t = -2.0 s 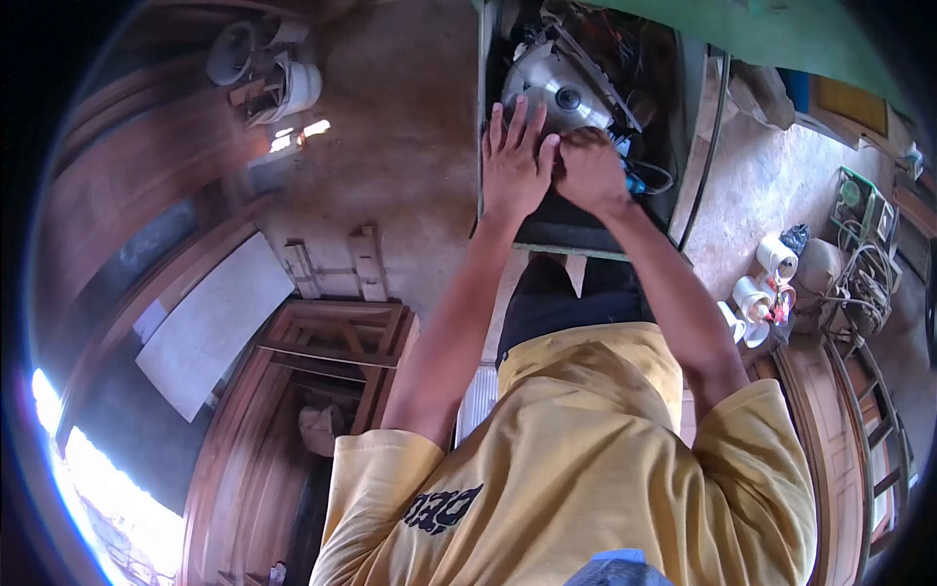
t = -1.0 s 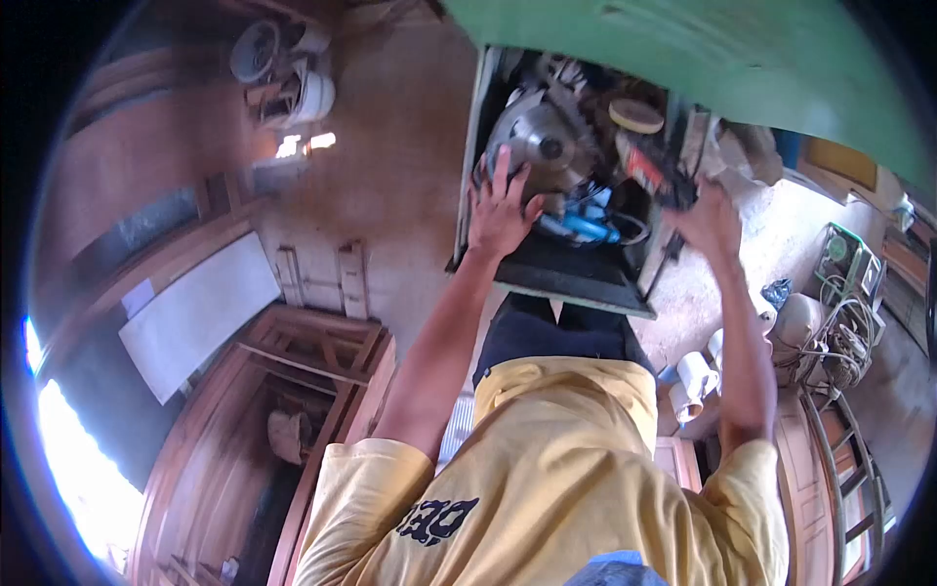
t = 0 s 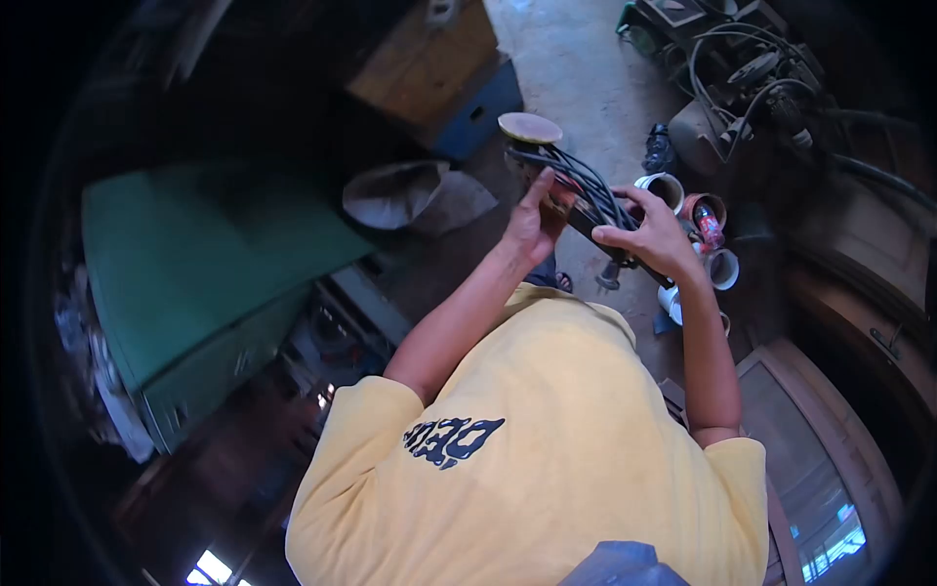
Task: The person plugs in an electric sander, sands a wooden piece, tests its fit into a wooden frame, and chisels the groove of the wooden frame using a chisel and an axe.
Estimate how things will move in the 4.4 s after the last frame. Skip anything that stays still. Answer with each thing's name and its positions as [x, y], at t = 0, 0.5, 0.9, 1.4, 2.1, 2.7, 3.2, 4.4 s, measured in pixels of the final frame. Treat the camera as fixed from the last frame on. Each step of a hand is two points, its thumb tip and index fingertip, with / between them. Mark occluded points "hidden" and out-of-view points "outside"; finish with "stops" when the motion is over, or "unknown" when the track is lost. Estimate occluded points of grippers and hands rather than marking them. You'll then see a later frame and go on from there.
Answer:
orange and grey electric disc sander: [571, 190] outside hidden hidden hidden hidden hidden hidden
left hand: [544, 173]/[562, 171] outside unknown
right hand: [600, 232]/[614, 194] outside/[683, 6] unknown

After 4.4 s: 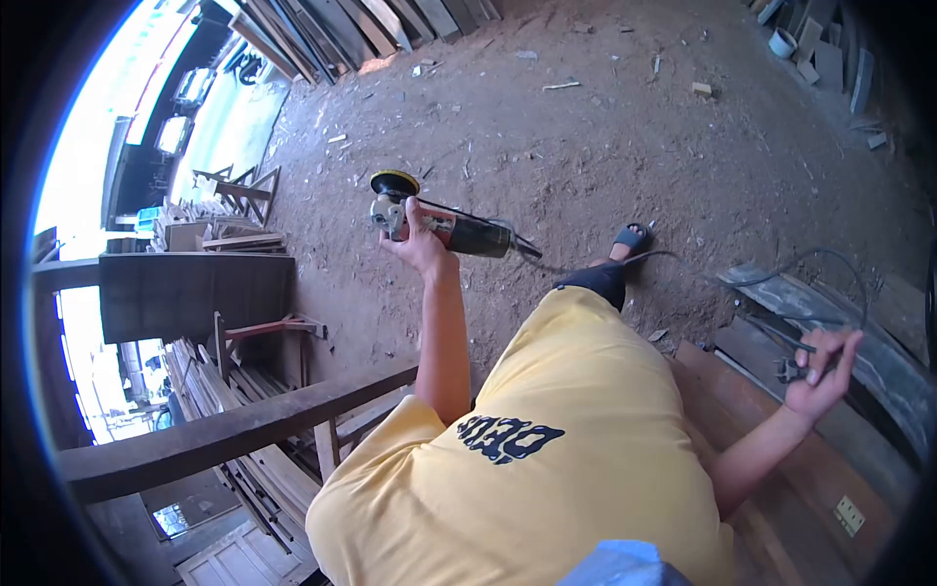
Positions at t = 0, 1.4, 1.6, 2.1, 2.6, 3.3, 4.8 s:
orange and grey electric disc sander: [439, 224] [834, 106] [876, 122] [911, 170] hidden hidden hidden
left hand: [411, 199]/[392, 216] [839, 117]/[830, 112] [882, 133]/[877, 129] [912, 178]/[909, 175] unknown

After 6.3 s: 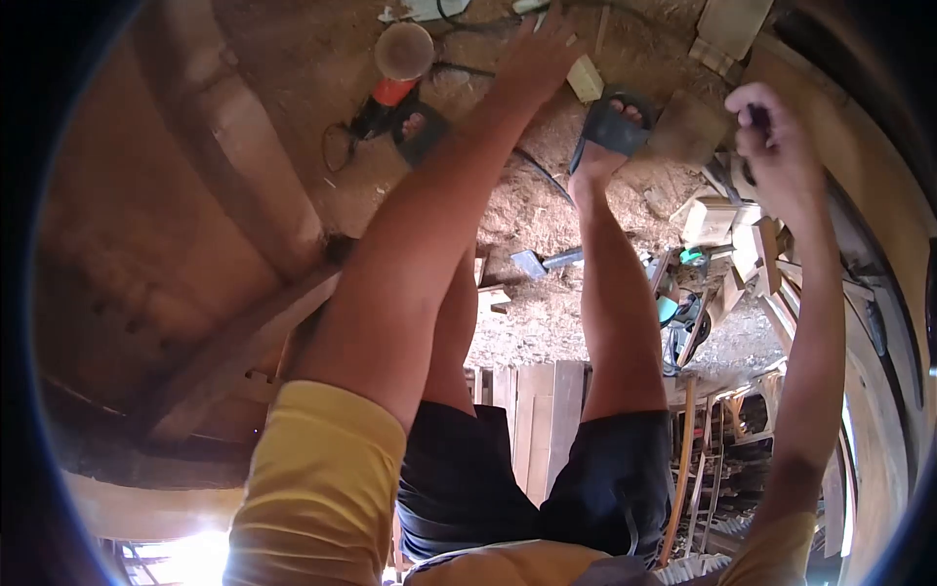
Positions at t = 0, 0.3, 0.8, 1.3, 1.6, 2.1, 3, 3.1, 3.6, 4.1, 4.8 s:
orange and grey electric disc sander: [389, 85] [389, 85] [389, 85] [389, 85] [389, 85] [389, 85] [389, 85] [389, 85] [401, 77] [261, 525] outside
white power strip: [580, 70] [602, 65] outside outside outside outside outside [466, 1] outside stops
left hand: [565, 50]/[583, 25] [560, 41]/[570, 30] outside outside outside outside outside outside [446, 89]/[427, 39] [364, 492]/[266, 367] [314, 511]/[307, 504]
right hand: [740, 138]/[727, 108] [723, 85]/[725, 57] [621, 45]/[642, 56] [715, 241]/[710, 231] [673, 61]/[664, 71] outside outside/[512, 3] outside [613, 70]/[627, 57] [509, 369]/[484, 269] outside

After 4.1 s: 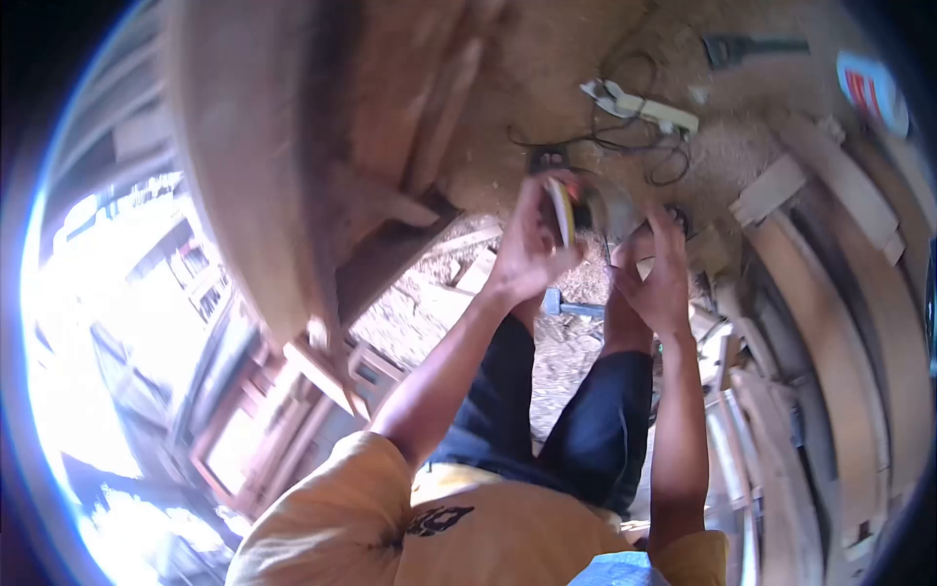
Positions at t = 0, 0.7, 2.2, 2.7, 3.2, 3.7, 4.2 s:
orange and grey electric disc sander: [586, 212] outside [347, 488] [340, 468] stops
left hand: [592, 248]/[569, 186] [294, 379]/[279, 376] unknown
right hand: [628, 259]/[655, 209] outside/[469, 546] [377, 498]/[377, 484] [370, 472]/[365, 453] [367, 471]/[368, 449] stops

